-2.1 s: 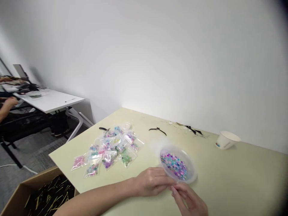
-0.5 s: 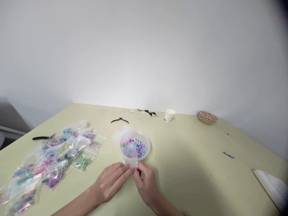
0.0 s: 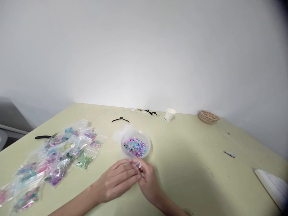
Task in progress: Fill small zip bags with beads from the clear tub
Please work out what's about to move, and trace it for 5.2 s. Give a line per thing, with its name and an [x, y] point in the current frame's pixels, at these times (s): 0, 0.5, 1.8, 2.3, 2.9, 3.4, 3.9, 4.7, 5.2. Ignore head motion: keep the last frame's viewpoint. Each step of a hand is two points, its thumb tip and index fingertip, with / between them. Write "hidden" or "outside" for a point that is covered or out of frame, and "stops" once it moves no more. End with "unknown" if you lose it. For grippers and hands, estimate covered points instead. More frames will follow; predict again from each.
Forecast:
small clear zip bag: [137, 165] [130, 177] [116, 164] [116, 157] [117, 156] [116, 152] stops
left hand: [131, 185]/[141, 174] [137, 190]/[138, 163] [124, 179]/[128, 154] [123, 166]/[126, 155] [125, 164]/[126, 153] [125, 157]/[124, 149] [126, 155]/[124, 147] [126, 155]/[124, 148] [127, 159]/[125, 149]
right hand: [135, 167]/[131, 169] [130, 173]/[138, 178] [127, 171]/[118, 175] [128, 155]/[126, 153] [135, 155]/[133, 160] [124, 144]/[123, 146] [136, 151]/[133, 154] [132, 141]/[130, 141] [133, 149]/[131, 152]

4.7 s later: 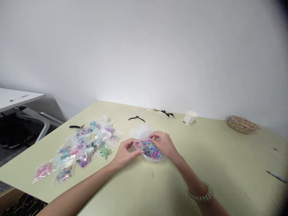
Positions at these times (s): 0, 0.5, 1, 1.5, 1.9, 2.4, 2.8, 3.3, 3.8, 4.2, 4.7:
right hand: [149, 139]/[147, 139] [149, 147]/[147, 150] [141, 147]/[139, 148] [148, 154]/[148, 157] [144, 141]/[142, 141] [153, 149]/[149, 148] [153, 147]/[151, 149] [144, 137]/[143, 139] [153, 149]/[148, 150] [151, 146]/[149, 147] [147, 139]/[145, 138]

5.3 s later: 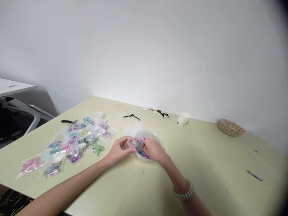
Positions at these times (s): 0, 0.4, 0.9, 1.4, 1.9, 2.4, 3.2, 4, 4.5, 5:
right hand: [146, 149]/[143, 151] [141, 139]/[139, 141] [134, 142]/[131, 145] stops

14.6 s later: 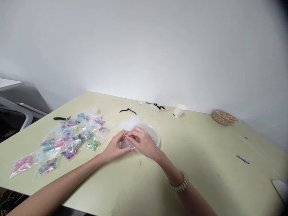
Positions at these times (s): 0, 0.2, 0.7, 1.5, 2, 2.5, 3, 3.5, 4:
small clear zip bag: [126, 142] [126, 142] [126, 142] [123, 139] [122, 137] [113, 131] [116, 135] [116, 131] [116, 129]
left hand: [134, 148]/[132, 137] [134, 148]/[133, 137] [133, 148]/[133, 137] [130, 142]/[130, 137] [129, 139]/[128, 132] [109, 119]/[120, 120] [112, 121]/[125, 122] [114, 121]/[121, 118] [122, 136]/[123, 117]
right hand: [129, 138]/[127, 140] [129, 137]/[127, 140] [129, 138]/[127, 140] [129, 136]/[127, 138] [137, 140]/[135, 138] [138, 145]/[137, 145] [139, 144]/[138, 145] stops

